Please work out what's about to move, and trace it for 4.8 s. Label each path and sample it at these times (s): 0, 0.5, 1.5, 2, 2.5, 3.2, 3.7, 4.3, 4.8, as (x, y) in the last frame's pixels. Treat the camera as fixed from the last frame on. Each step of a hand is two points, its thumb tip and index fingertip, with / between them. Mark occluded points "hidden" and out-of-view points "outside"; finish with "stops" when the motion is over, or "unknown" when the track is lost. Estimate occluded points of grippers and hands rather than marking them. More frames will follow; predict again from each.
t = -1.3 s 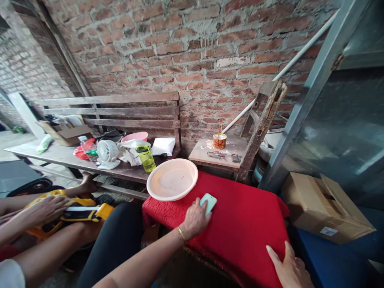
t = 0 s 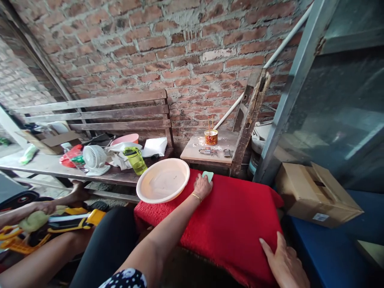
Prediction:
light green scrub brush: (208, 177) (229, 179) (238, 201) (229, 217) (240, 221) (246, 224) (215, 217) (234, 212) (257, 225)
left hand: (213, 182)/(209, 179) (233, 186)/(228, 182) (239, 213)/(234, 202) (224, 206)/(239, 218) (235, 216)/(249, 225) (192, 217)/(195, 216) (183, 215)/(187, 207) (188, 228)/(188, 211) (190, 222)/(190, 209)
right hand: (265, 236)/(279, 234) (264, 238)/(278, 234) (265, 235)/(279, 234) (255, 222)/(255, 219) (242, 226)/(237, 216) (246, 218)/(246, 213) (207, 213)/(218, 208) (222, 212)/(233, 211) (244, 222)/(258, 224)

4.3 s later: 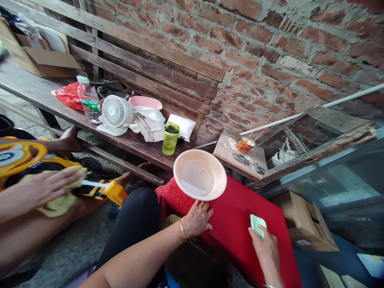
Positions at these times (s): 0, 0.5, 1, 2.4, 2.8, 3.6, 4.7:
light green scrub brush: (259, 226) (275, 244) (264, 243) (299, 285) (298, 286) (289, 260) (277, 239)
left hand: (213, 228)/(213, 211) (215, 222)/(215, 209) (213, 221)/(216, 210) (207, 212)/(211, 207) (207, 212)/(211, 206) (207, 212)/(211, 206) (209, 214)/(212, 207)
right hand: (249, 224)/(253, 223) (266, 239)/(271, 241) (259, 246)/(261, 244) outside/(292, 283) outside/(293, 284) (284, 261)/(285, 261) (269, 239)/(270, 236)

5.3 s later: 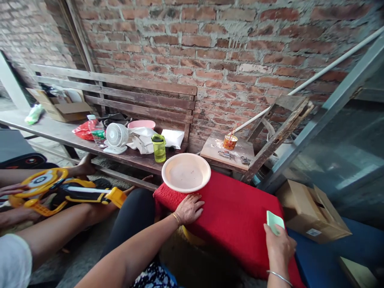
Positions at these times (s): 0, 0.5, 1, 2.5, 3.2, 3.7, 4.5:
light green scrub brush: (275, 223) (247, 205) (214, 206) (219, 228) (222, 229) (249, 228) (231, 213)
right hand: (263, 219)/(267, 222) (245, 210)/(247, 210) (216, 210)/(218, 206) (220, 236)/(222, 229) (222, 239)/(223, 233) (244, 234)/(247, 234) (227, 220)/(231, 219)

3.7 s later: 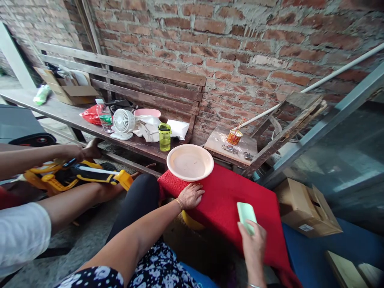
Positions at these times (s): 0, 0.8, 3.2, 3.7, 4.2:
light green scrub brush: (247, 218) (230, 203) hidden hidden (287, 228)
right hand: (241, 222)/(244, 223) (227, 209)/(230, 208) unknown

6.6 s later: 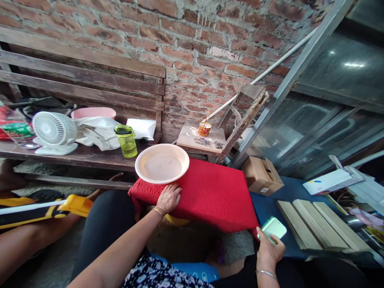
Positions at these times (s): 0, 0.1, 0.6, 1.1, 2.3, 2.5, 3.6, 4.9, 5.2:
light green scrub brush: (273, 230) (275, 229) (210, 206) (218, 207) (232, 216) (225, 216) (214, 211) (216, 208) (194, 204)
right hand: (258, 223)/(268, 234) (261, 221)/(270, 233) (211, 214)/(211, 208) (219, 215)/(220, 210) (230, 223)/(231, 220) (227, 224)/(227, 220) (212, 219)/(213, 216) (214, 215)/(216, 213) (195, 212)/(196, 210)

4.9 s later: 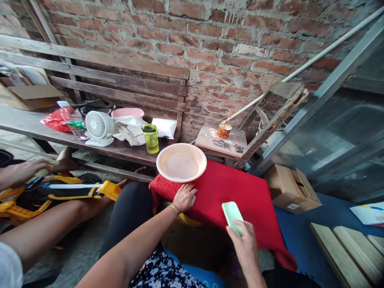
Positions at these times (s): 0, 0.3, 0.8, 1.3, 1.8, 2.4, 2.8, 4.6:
light green scrub brush: (233, 218) (210, 209) (209, 203) (237, 199) (255, 204) (246, 189) (217, 170) (254, 185)
left hand: (193, 195)/(197, 192) (193, 195)/(197, 193) (191, 193)/(198, 190) (191, 201)/(194, 202) (190, 206)/(196, 205) (198, 213)/(202, 205) (199, 212)/(201, 204) (198, 217)/(203, 204)
right hand: (231, 225)/(233, 223) (210, 217)/(211, 215) (210, 210)/(211, 209) (234, 205)/(237, 206) (248, 203)/(251, 206) (239, 188)/(243, 191) (217, 176)/(218, 173) (250, 187)/(252, 188)

